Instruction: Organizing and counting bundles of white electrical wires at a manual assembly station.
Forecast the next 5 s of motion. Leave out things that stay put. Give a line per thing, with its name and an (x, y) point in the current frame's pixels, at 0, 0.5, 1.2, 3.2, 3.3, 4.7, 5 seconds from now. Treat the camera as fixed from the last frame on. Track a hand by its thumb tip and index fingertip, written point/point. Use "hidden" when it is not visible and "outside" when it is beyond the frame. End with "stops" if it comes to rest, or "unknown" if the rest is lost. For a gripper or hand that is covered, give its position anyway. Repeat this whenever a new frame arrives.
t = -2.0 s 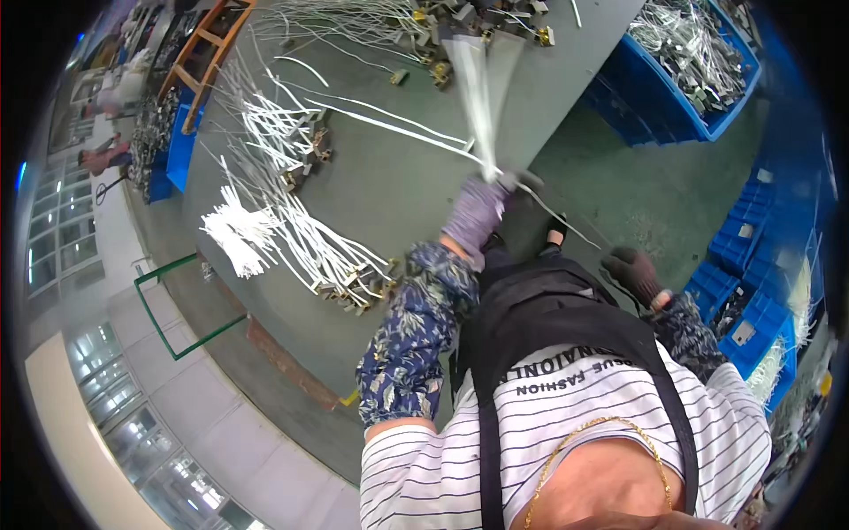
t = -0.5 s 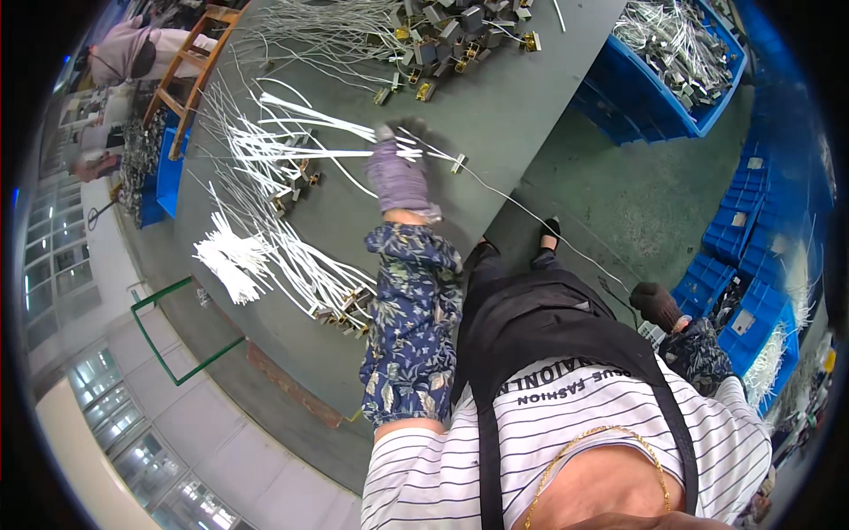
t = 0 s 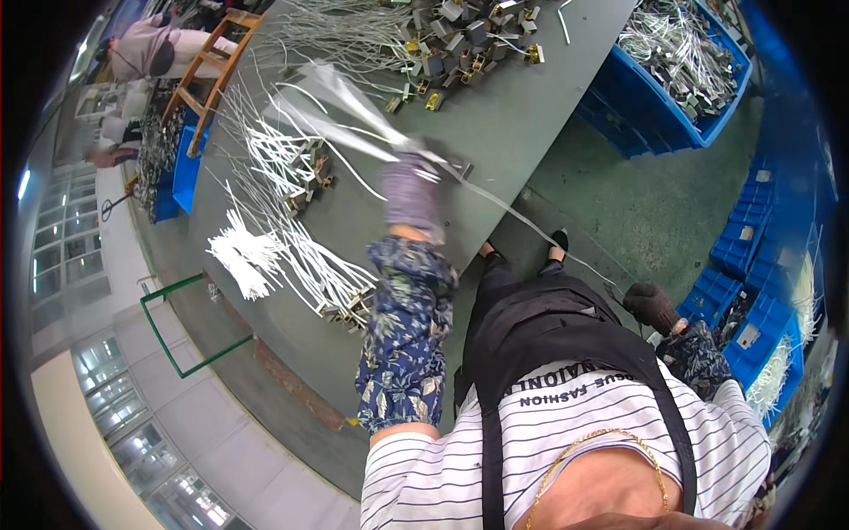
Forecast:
thin bunch of white sleeves: (356, 119) (398, 129) (355, 152) (322, 195) (344, 178) (312, 186) (297, 181)
wire with metal terminal: (511, 211) (405, 166) hidden (362, 145) stops
wire with metal terminal: hidden hidden (410, 131) (462, 219) (472, 215) (464, 208) (421, 193)
left hand: (426, 147)/(433, 152) (427, 173)/(424, 192) (395, 155)/(411, 153) (364, 191)/(374, 189) (375, 190)/(387, 190) (382, 189)/(392, 187) (360, 171)/(383, 179)
right hand: (628, 301)/(627, 304) (499, 219)/(491, 194) (523, 220)/(519, 213) (600, 280)/(601, 279) (600, 278)/(602, 278) (605, 276)/(606, 272) (566, 249)/(566, 245)

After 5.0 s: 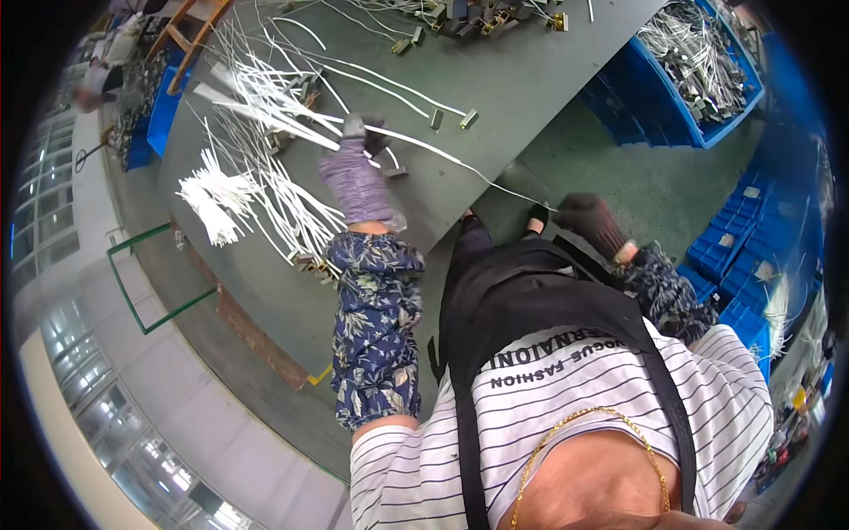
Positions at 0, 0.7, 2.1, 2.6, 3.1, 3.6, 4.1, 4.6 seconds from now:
thin bunch of white sleeves: (285, 119) (298, 134) (260, 124) (316, 133) (299, 123) (401, 88) (264, 88) (269, 90)
wire with metal terminal: (418, 144) (355, 128) hidden hidden hidden hidden hidden hidden
wire with metal terminal: hidden (352, 19) (463, 193) (396, 154) (357, 130) hidden hidden hidden
wire with metal terminal: hidden hidden hidden hidden (371, 17) (474, 125) (498, 178) (491, 179)
left hand: (356, 114)/(379, 125) (334, 151)/(350, 151) (310, 119)/(326, 109) (366, 147)/(368, 165) (332, 144)/(352, 144) (441, 104)/(464, 108) (317, 82)/(326, 77) (334, 92)/(342, 90)
right hand: (559, 222)/(559, 217) (402, 63)/(405, 40) (605, 277)/(608, 280) (532, 199)/(531, 197) (408, 71)/(416, 45) (554, 236)/(555, 232) (609, 289)/(612, 283) (612, 284)/(614, 274)

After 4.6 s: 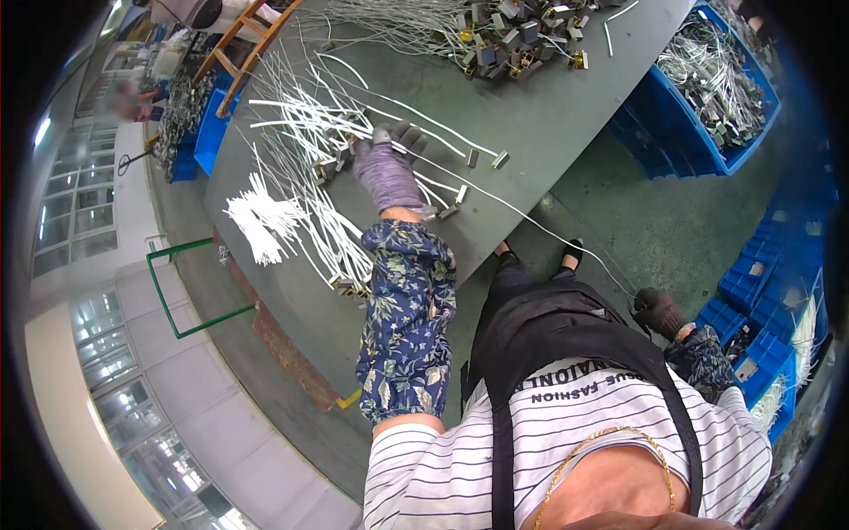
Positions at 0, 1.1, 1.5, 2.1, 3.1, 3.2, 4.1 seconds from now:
thin bunch of white sleeves: (318, 122) (372, 150) (409, 111) (445, 84) (450, 98) (421, 100) (429, 142)
wire with metal terminal: (520, 213) (414, 161) stops
wire with metal terminal: hidden hidden (525, 56) (575, 164) (598, 219) (598, 216) (509, 185)
left hand: (378, 128)/(385, 126) (413, 170)/(421, 174) (464, 140)/(474, 141) (493, 85)/(509, 91) (506, 124)/(514, 125) (485, 114)/(496, 117) (499, 170)/(499, 175)
right hand: (638, 317)/(639, 307) (496, 74)/(500, 34) (545, 99)/(552, 91) (628, 253)/(628, 252) (663, 343)/(662, 349) (662, 340)/(662, 346) (596, 252)/(588, 246)

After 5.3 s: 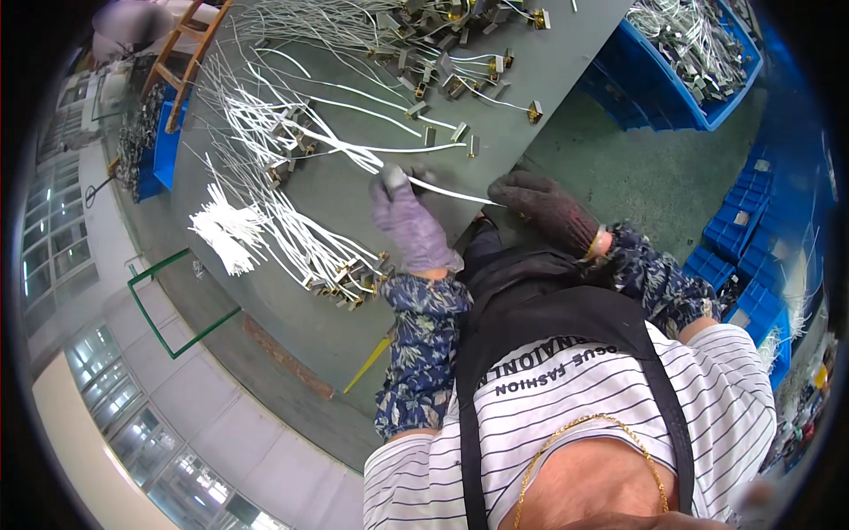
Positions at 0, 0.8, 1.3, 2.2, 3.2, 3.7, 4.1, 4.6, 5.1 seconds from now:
thick bunch of white sleeves: hidden hidden (230, 222) (246, 248) (255, 286) (327, 163) (323, 214) (287, 226) (297, 207)
left hand: (387, 168)/(406, 171) (363, 172)/(361, 169) (244, 228)/(249, 242) (267, 259)/(265, 268) (286, 281)/(289, 278) (382, 205)/(359, 178) (336, 215)/(334, 201) (339, 186)/(345, 178) (345, 184)/(341, 186)
right hand: (510, 219)/(496, 197) (425, 112)/(423, 106) (430, 131)/(429, 122) (438, 131)/(437, 118) (431, 129)/(428, 93) (286, 215)/(280, 193) (306, 263)/(279, 218) (373, 194)/(363, 168) (430, 140)/(431, 125)

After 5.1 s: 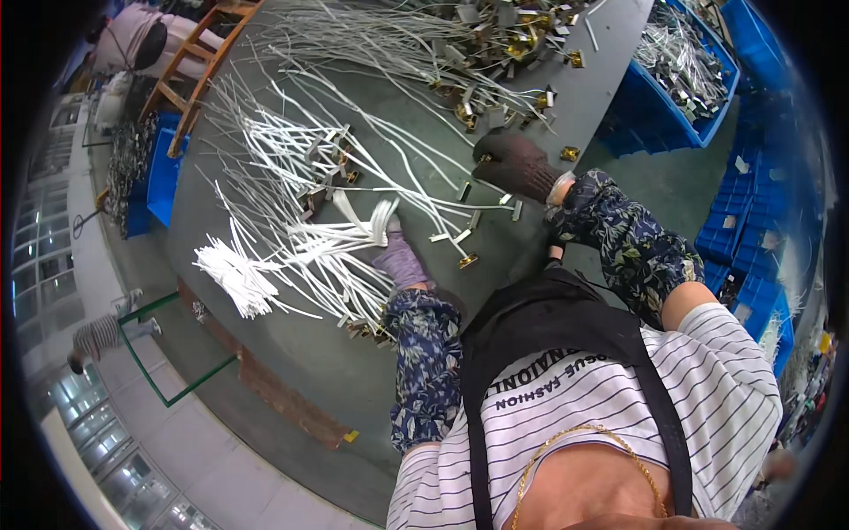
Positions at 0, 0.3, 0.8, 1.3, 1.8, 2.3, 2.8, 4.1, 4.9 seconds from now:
thick bunch of white sleeves: (338, 236) (326, 196) (437, 143) (313, 135) (396, 134) (455, 145) (443, 156) (409, 133) (428, 152)
wire with metal terminal: (431, 110) (463, 112) (558, 215) (564, 202) (543, 212) (498, 194) hidden hidden hidden
wire with metal terminal: hidden hidden hidden hidden hidden hidden (532, 130) (535, 200) hidden
left hand: (395, 213)/(385, 216) (397, 197)/(406, 198) (477, 146)/(485, 150) (375, 117)/(380, 116) (459, 164)/(462, 167) (478, 178)/(476, 185) (496, 169)/(501, 169) (494, 169)/(497, 180) (477, 168)/(485, 173)
right hand: (486, 170)/(484, 156) (524, 191)/(517, 185) (636, 271)/(629, 268) (655, 281)/(652, 282) (638, 279)/(632, 278) (566, 222)/(559, 213) (577, 193)/(571, 182) (635, 248)/(629, 253) (558, 146)/(556, 130)

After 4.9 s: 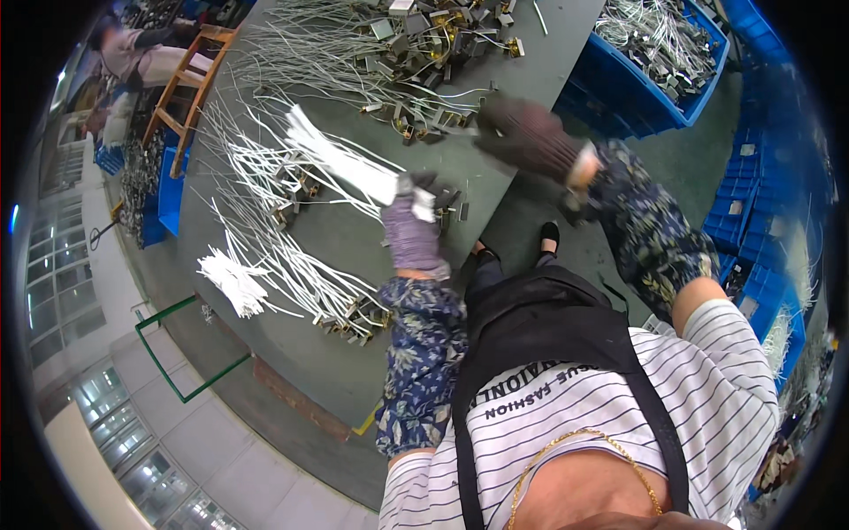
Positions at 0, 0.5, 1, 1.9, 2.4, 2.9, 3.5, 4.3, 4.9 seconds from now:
thick bunch of white sleeves: (356, 168) (324, 150) (463, 151) (337, 169) (379, 146) (303, 149) (273, 196) (264, 207) (399, 145)
wire with metal terminal: (431, 95) (524, 225) (507, 200) hidden hidden hidden hidden hidden hidden
wire with metal terminal: hidden hidden hidden (439, 97) (519, 207) (511, 214) (490, 223) (487, 230) (490, 203)
left hand: (402, 177)/(417, 179) (379, 140)/(391, 137) (493, 196)/(492, 193) (393, 180)/(405, 182) (435, 153)/(445, 156) (365, 139)/(376, 137) (318, 178)/(328, 174) (308, 185)/(318, 180) (452, 206)/(444, 203)
right hand: (491, 142)/(490, 124) (637, 293)/(641, 299) (610, 262)/(610, 265) (497, 109)/(511, 102) (627, 285)/(631, 288) (631, 271)/(633, 279) (620, 265)/(624, 274) (619, 266)/(626, 276) (601, 255)/(606, 266)

